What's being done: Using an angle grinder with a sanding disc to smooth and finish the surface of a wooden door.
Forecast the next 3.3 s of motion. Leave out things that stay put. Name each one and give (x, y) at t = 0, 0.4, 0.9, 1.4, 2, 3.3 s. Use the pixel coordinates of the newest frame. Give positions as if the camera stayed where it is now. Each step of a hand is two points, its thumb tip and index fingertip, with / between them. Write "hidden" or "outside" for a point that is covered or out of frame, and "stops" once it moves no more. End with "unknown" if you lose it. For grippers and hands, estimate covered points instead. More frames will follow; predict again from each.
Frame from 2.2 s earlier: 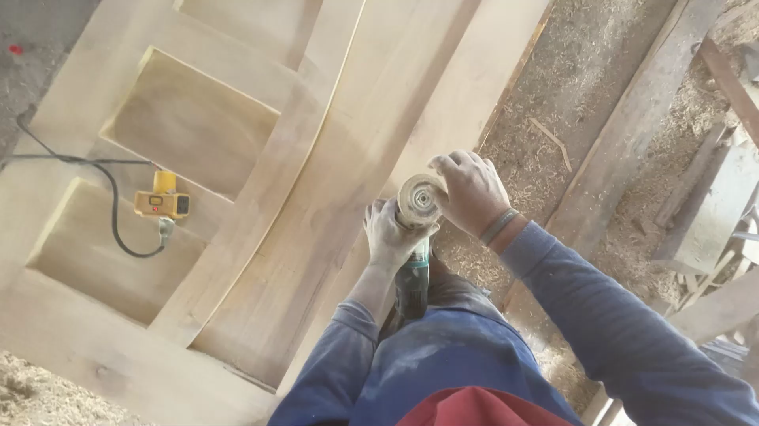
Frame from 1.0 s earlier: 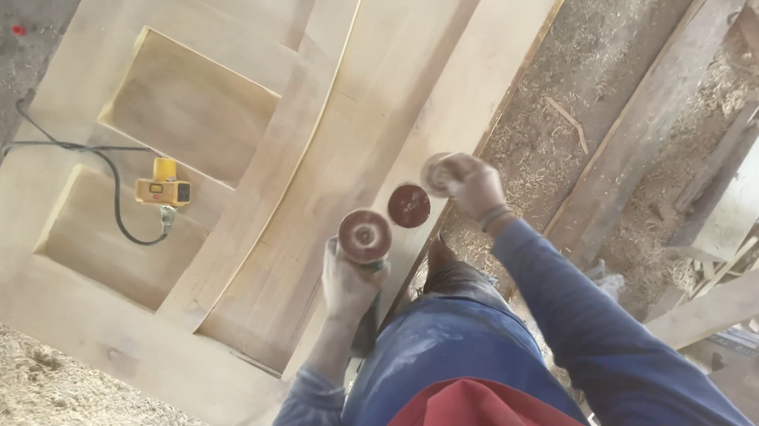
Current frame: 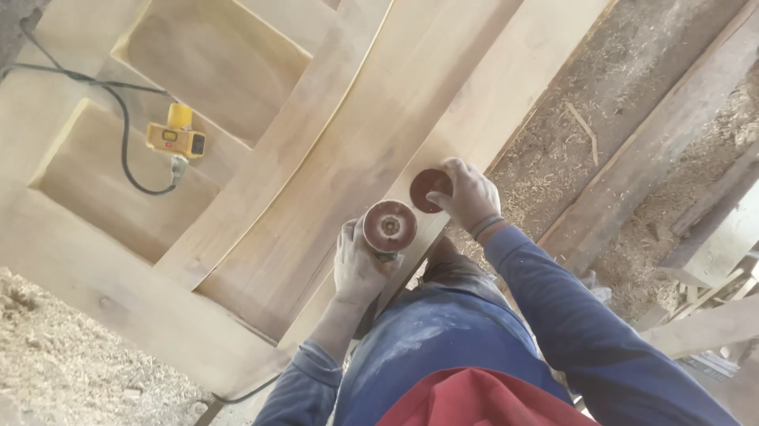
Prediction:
dark red sanding disc: (431, 191) (426, 193) (378, 219) (369, 224) (366, 228) (347, 248)
left hand: (400, 258)/(373, 212) (384, 255)/(343, 214) (383, 221)/(373, 191) (381, 222)/(375, 189) (377, 227)/(375, 190) (370, 235)/(364, 199)
right hand: (429, 194)/(448, 167) (444, 184)/(441, 184) (398, 215)/(415, 205) (394, 217)/(402, 208) (390, 221)/(396, 198) (386, 243)/(386, 236)

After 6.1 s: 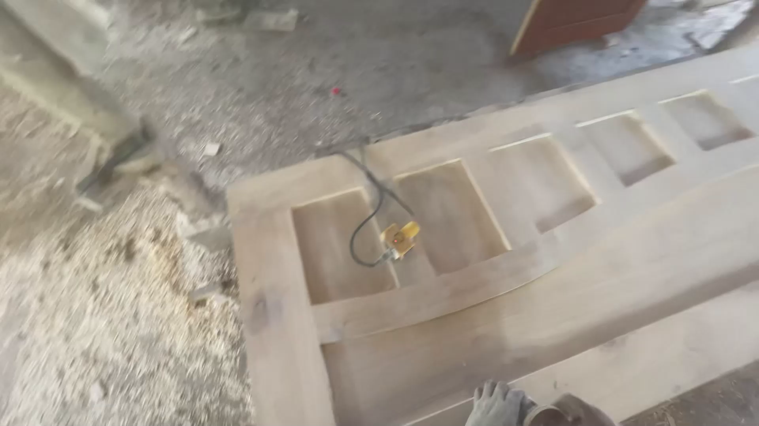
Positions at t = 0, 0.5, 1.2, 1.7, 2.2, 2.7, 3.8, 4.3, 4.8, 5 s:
teal angle grinder: (528, 417) (532, 419) (538, 422) (543, 408) (539, 407) (530, 417) outside (532, 420) (527, 401) (542, 413)
dark red sanding disc: hidden hidden outside (571, 417) (564, 422) outside outside hidden hidden hidden

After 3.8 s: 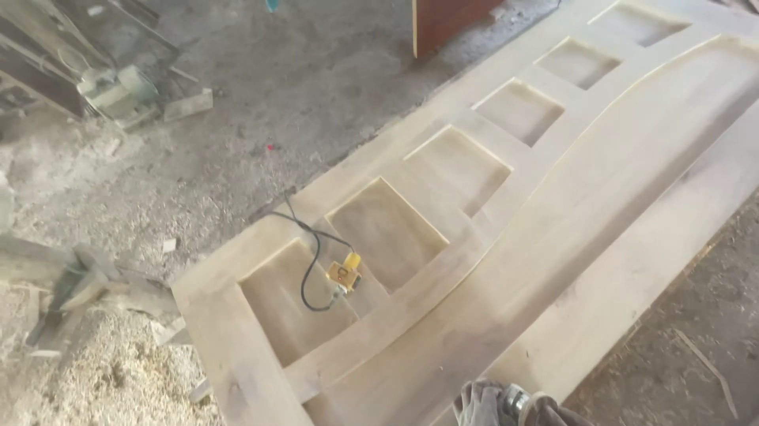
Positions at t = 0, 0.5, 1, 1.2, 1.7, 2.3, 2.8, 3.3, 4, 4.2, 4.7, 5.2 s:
teal angle grinder: (514, 408) (507, 380) (502, 357) (511, 362) (515, 373) (515, 378) (502, 381) (484, 377) (450, 344) (433, 321) (430, 327) (418, 353)
dark red sanding disc: (540, 411) hidden hidden hidden (531, 371) (531, 373) (511, 357) (492, 343) (407, 283) (388, 258) (384, 278) (373, 299)
right hand: outside/(528, 414) (516, 322)/(515, 322) (519, 343)/(515, 351) (533, 332)/(530, 342) (536, 340)/(533, 348) (532, 334)/(528, 349) (506, 344)/(514, 346) (498, 315)/(506, 315) (450, 329)/(424, 334) (432, 298)/(417, 303) (427, 297)/(413, 311) (417, 320)/(404, 332)

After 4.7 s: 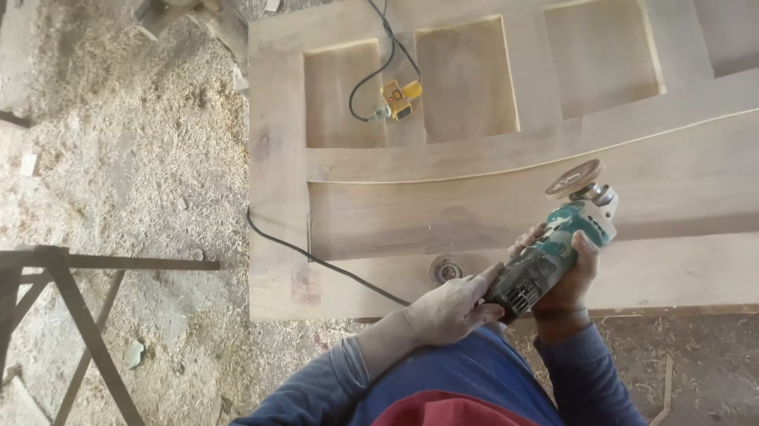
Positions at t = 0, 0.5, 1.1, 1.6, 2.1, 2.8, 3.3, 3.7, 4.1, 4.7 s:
teal angle grinder: (551, 252) (523, 256) (452, 252) (532, 235) (501, 253) (502, 282) (511, 286) (508, 269) (485, 254) (521, 302)
dark red sanding disc: (574, 178) (546, 181) (472, 175) (547, 157) (526, 177) (521, 225) (531, 225) (516, 197) (482, 179) (543, 225)
yellow extension socket with black cord: (400, 98) (400, 98) (400, 98) (400, 98) (400, 98) (400, 98) outside (129, 54) (136, 115) (225, 113)
left hand: (500, 310)/(503, 259) (468, 312)/(472, 260) (396, 306)/(420, 256) (218, 203)/(221, 209) (178, 11)/(192, 5) (360, 39)/(380, 21) outside/(236, 4) (71, 39)/(73, 42) (94, 106)/(98, 118) unknown
right hand: (583, 233)/(544, 225) (554, 237)/(518, 228) (482, 234)/(455, 230) (549, 223)/(525, 224) (516, 236)/(506, 231) (501, 274)/(506, 268) (516, 276)/(524, 262) (510, 254)/(512, 245) (493, 237)/(485, 238) (535, 286)/(520, 281)

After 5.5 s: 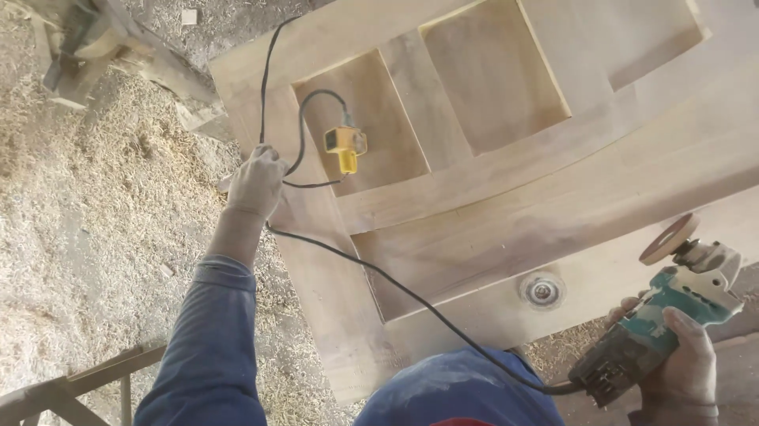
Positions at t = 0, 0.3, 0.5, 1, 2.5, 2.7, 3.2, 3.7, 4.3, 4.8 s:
teal angle grinder: (650, 325) (639, 316) (643, 321) (658, 343) (643, 315) (625, 316) (639, 344) (595, 285) (366, 227) (448, 209)
dark red sanding disc: (668, 238) (649, 230) (652, 238) (672, 261) (654, 230) (631, 231) (654, 254) (580, 212) (337, 202) (412, 180)
yellow extension socket with black cord: (344, 146) (332, 159) (332, 159) (352, 156) (302, 176) (302, 176) (302, 176) (261, 136) (229, 174) (212, 178)
left hand: (281, 168)/(285, 172) (276, 197)/(271, 171) (303, 180)/(291, 135) (352, 173)/(353, 124) (269, 264)/(268, 245) (236, 238)/(230, 236) (273, 163)/(257, 161) (225, 119)/(216, 97) (133, 154)/(204, 156) (119, 188)/(193, 174)
right hand: (675, 311)/(653, 295) (652, 304)/(640, 290) (655, 310)/(640, 297) (669, 332)/(659, 315) (660, 296)/(640, 289) (643, 296)/(622, 288) (660, 328)/(642, 315) (593, 269)/(589, 255) (355, 244)/(382, 223) (424, 224)/(450, 207)

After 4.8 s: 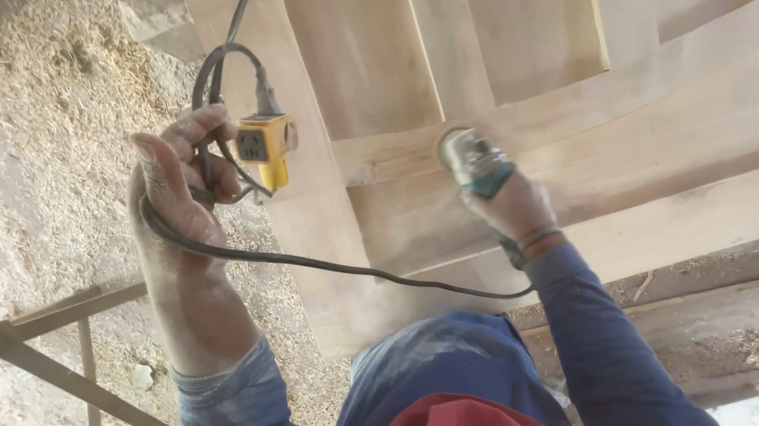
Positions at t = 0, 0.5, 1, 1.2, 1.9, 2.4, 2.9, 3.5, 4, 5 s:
teal angle grinder: (490, 183) (444, 183) (392, 176) (436, 171) (520, 168) (443, 171) (377, 198) (499, 186) (443, 197) (676, 114)
dark red sanding disc: (453, 146) (410, 147) (358, 148) (398, 140) (485, 126) (406, 134) (344, 168) (466, 139) (414, 161) (645, 66)
yellow extension socket with black cord: (267, 144) (255, 157) (255, 154) (267, 153) (247, 168) (246, 169) (256, 170) (263, 170) (337, 134) (460, 69)
left hand: (127, 147)/(211, 123) (123, 150)/(216, 127) (124, 158)/(219, 127) (137, 150)/(224, 123) (114, 185)/(211, 149) (120, 174)/(218, 143) (119, 168)/(219, 140) (143, 163)/(230, 136) (180, 127)/(250, 108) (331, 57)/(344, 76)
right hand: (462, 199)/(489, 181) (423, 194)/(456, 176) (377, 196)/(407, 171) (414, 192)/(445, 169) (491, 173)/(518, 161) (421, 180)/(453, 160) (369, 213)/(396, 187) (464, 193)/(492, 179) (428, 212)/(457, 190) (646, 124)/(669, 111)

